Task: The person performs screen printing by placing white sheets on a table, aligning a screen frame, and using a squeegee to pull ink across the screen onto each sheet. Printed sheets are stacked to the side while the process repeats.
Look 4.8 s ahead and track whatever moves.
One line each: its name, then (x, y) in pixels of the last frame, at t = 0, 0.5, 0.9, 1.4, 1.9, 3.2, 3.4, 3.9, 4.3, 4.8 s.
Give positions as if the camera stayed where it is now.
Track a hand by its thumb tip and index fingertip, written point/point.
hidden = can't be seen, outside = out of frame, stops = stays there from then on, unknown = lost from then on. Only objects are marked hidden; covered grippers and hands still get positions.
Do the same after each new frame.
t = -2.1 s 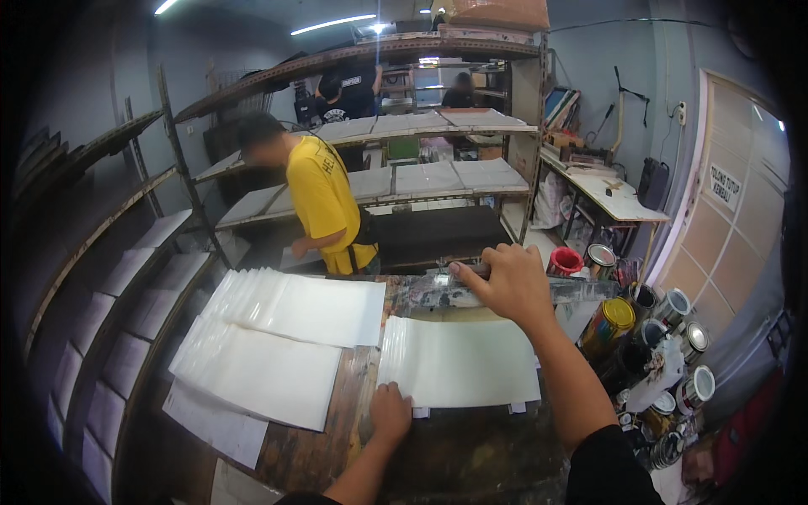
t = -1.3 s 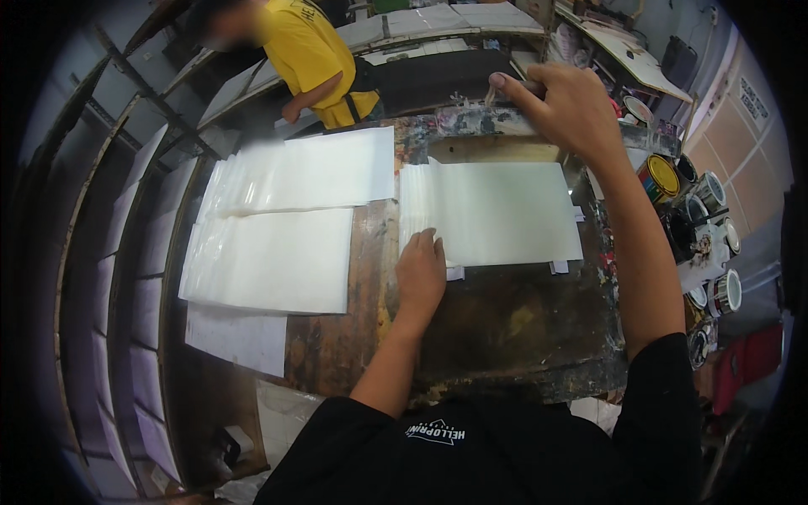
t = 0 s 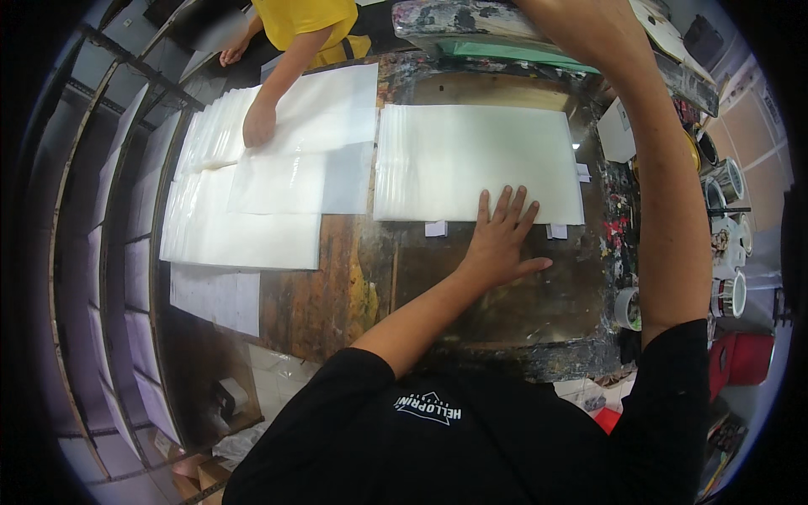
screen printing frame with green mesh: (530, 38) (543, 97) (524, 153) (514, 156) (522, 153) (542, 80) (549, 73) (545, 57) (536, 41) (549, 42)
wooden squeegee: (515, 23) (513, 64) (495, 227) (484, 83) (504, 206) (512, 31) (515, 25) (513, 7) outside (504, 26)
translucent white sheet: (480, 162) (480, 162) (480, 162) (480, 162) (480, 162) (483, 166) (485, 167) (377, 168) (309, 172) (309, 172)
right hand: outside/(546, 18) (481, 63)/(539, 57) (508, 246)/(503, 221) (493, 95)/(485, 78) (506, 223)/(520, 199) (475, 23)/(544, 46) (477, 17)/(542, 38) (467, 5)/(537, 26) outside/(541, 19) outside/(553, 6)

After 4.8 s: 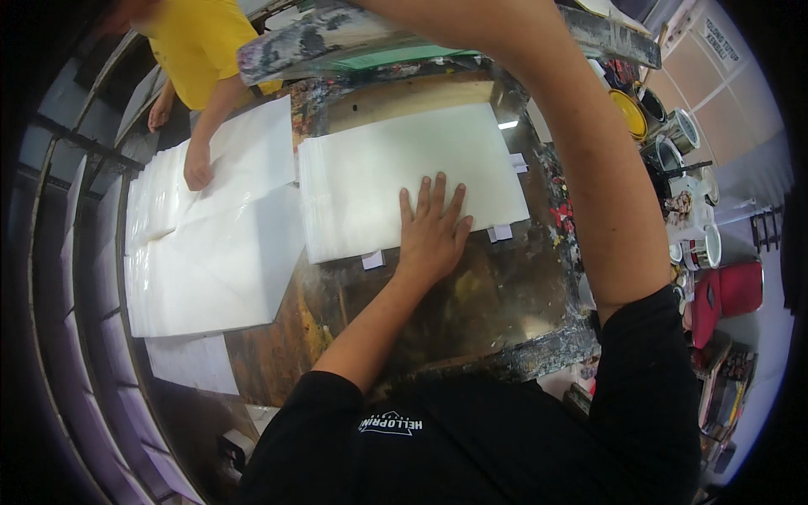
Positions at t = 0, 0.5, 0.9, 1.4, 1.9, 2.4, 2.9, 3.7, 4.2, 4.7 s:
screen printing frame with green mesh: (429, 44) (473, 101) (452, 158) (441, 166) (437, 163) (421, 137) (417, 50) (429, 54) (418, 45) (429, 44)
wooden squeegee: (374, 43) (385, 84) (425, 221) (402, 135) (407, 135) (411, 133) hidden hidden hidden hidden
translucent white sheet: (414, 177) (414, 177) (414, 177) (414, 177) (414, 177) (414, 177) (406, 182) (221, 267) stops
left hand: (467, 219)/(459, 185) (385, 198)/(309, 164) (407, 269)/(362, 228) (412, 288)/(361, 240) (412, 283)/(360, 237) (399, 233)/(317, 179) (427, 270)/(364, 235) (429, 230)/(418, 194) (470, 209)/(458, 183) (483, 211)/(475, 179)
right hand: outside (343, 110)/(412, 72) (441, 228)/(431, 210) (417, 145)/(409, 130) (418, 145)/(415, 130) (382, 139)/(445, 115) outside/(430, 23) outside/(419, 10) outside/(410, 4) outside/(423, 2)

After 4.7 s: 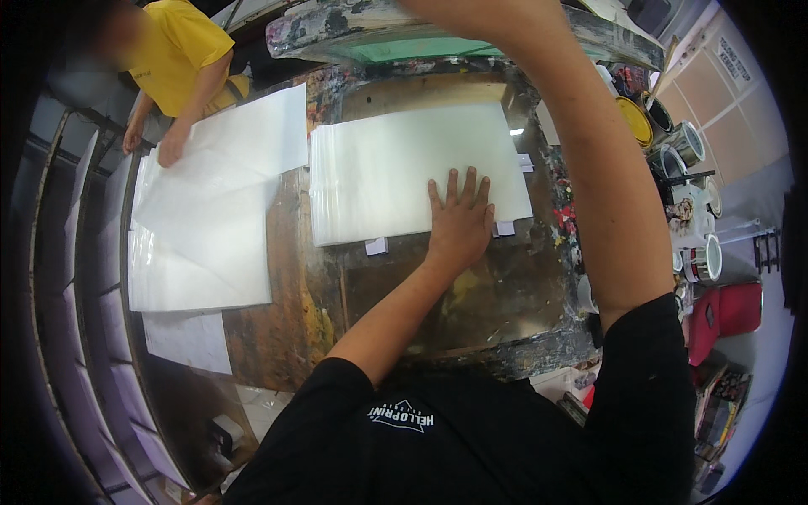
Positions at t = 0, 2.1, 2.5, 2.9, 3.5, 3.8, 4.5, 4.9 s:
screen printing frame with green mesh: (448, 38) (447, 155) (447, 85) (437, 60) (438, 53) (456, 56) (446, 81) (457, 154)
wooden squeegee: hidden (445, 221) (423, 58) (421, 10) (426, 10) (415, 0) (398, 25) (440, 232)
translucent white sheet: (419, 170) (419, 170) (419, 170) (405, 172) (376, 166) (269, 187) (83, 236) (83, 236)
left hand: (489, 209)/(483, 177) (422, 263)/(366, 215) (369, 212)/(335, 190) (358, 226)/(345, 228) (293, 162)/(296, 174) (318, 178)/(292, 153) (403, 169)/(344, 135) (414, 269)/(362, 221)
right hand: outside (443, 232)/(461, 203) (385, 64)/(457, 59) (372, 14)/(456, 20) (384, 13)/(464, 24) (364, 1)/(452, 19) (350, 31)/(443, 42) (462, 246)/(447, 221)

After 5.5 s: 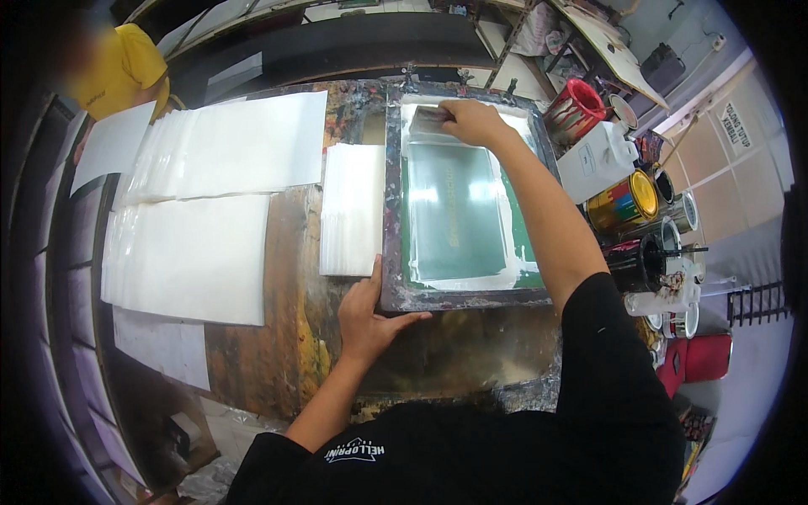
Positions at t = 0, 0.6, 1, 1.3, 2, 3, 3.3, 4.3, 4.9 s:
screen printing frame with green mesh: (470, 199) (482, 199) (511, 156) (512, 119) (527, 129) (479, 204) (470, 203) (489, 191) (522, 120)
wooden squeegee: (438, 116) (456, 270) (500, 118) (520, 65) (503, 59) (452, 276) (440, 221) (468, 240) (517, 45)
translucent white sheet: (360, 210) (360, 210) (360, 210) (430, 213) (294, 195) (84, 196) stops
translucent white sheet: hidden hidden hidden hidden (358, 213) (358, 213) (358, 213) (358, 213) (439, 214)
left hand: (425, 317)/(376, 254) (424, 298)/(374, 244) (375, 250)/(352, 235) (366, 251)/(357, 261) (226, 208)/(202, 196) (417, 305)/(375, 252) (418, 314)/(375, 261) (437, 269)/(375, 212) (365, 251)/(353, 255)
right hand: (445, 127)/(440, 111) (450, 283)/(475, 259) (464, 116)/(531, 128) (469, 58)/(538, 82) (455, 58)/(524, 80) (468, 284)/(461, 262) (454, 235)/(449, 214) (447, 247)/(494, 219) (468, 21)/(533, 84)

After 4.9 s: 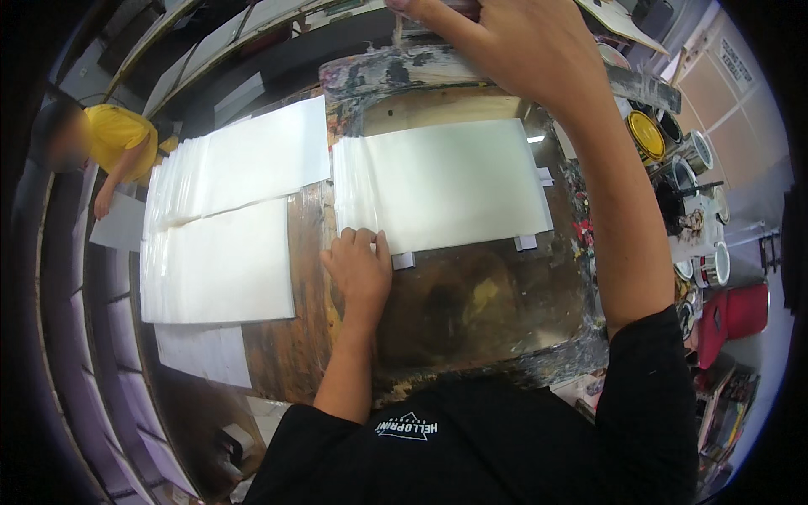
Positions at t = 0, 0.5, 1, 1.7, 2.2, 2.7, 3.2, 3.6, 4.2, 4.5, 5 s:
screen printing frame with green mesh: (480, 73) (493, 83) (493, 59) (497, 120) (475, 169) (469, 167) (477, 166) (497, 129) (467, 67) (490, 82) (484, 70)
wooden squeegee: (454, 8) (441, 20) (451, 44) (462, 76) (461, 243) (436, 93) (464, 209) (451, 105) (446, 8) (442, 26) (436, 9)
translucent white sheet: (444, 186) (310, 185) (114, 235) stops
translucent white sheet: hidden (464, 188) (464, 188) (464, 188) (464, 188) (464, 188) (464, 188) (464, 188) (430, 190) (406, 170) (99, 277)
left hand: (381, 233)/(371, 238) (250, 208)/(227, 203) (491, 227)/(484, 194) (432, 184)/(355, 137) (444, 284)/(394, 235) (450, 288)/(394, 233) (443, 277)/(392, 229) (416, 187)/(350, 140) (390, 221)/(385, 235) (290, 187)/(291, 198) (494, 236)/(490, 205)
right hand: (398, 1)/(488, 40) (397, 22)/(481, 45) outside/(491, 28) (418, 91)/(473, 55) (481, 256)/(468, 235) (451, 101)/(447, 90) (470, 224)/(474, 200) (416, 117)/(478, 85) (393, 9)/(497, 48) (393, 27)/(478, 46) (381, 8)/(479, 40)

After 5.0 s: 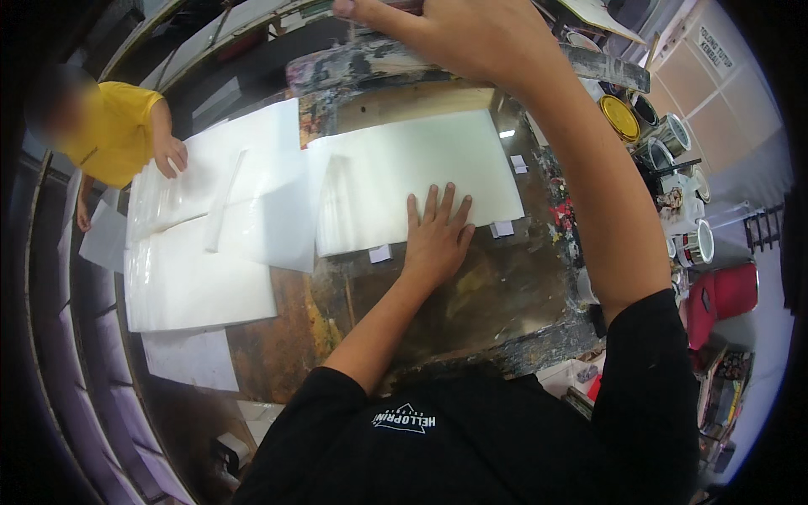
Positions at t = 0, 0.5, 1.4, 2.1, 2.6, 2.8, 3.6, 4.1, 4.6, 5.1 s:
screen printing frame with green mesh: (448, 61) (454, 58) (450, 167) (455, 160) (465, 121) (441, 92) (457, 72) (449, 54) (458, 66) (454, 161)
wooden squeegee: (401, 5) (416, 109) (427, 204) (423, 161) (434, 136) (422, 54) (415, 24) (430, 128) (437, 199) (440, 243)
translucent white sheet: (419, 177) (419, 177) (419, 177) (419, 177) (419, 177) (419, 177) (293, 189) (257, 210) stops
left hand: (471, 227)/(465, 197) (474, 230)/(470, 200) (420, 281)/(370, 234) (419, 274)/(368, 228) (409, 202)/(354, 159) (358, 231)/(342, 228) (235, 206)/(196, 205) unknown
right hand: (347, 6)/(444, 33) outside/(447, 21) (443, 218)/(435, 196) (434, 173)/(433, 155) (409, 143)/(463, 122) (382, 64)/(455, 56) (372, 37)/(446, 34) outside/(459, 26) (368, 20)/(445, 29) (459, 254)/(446, 235)

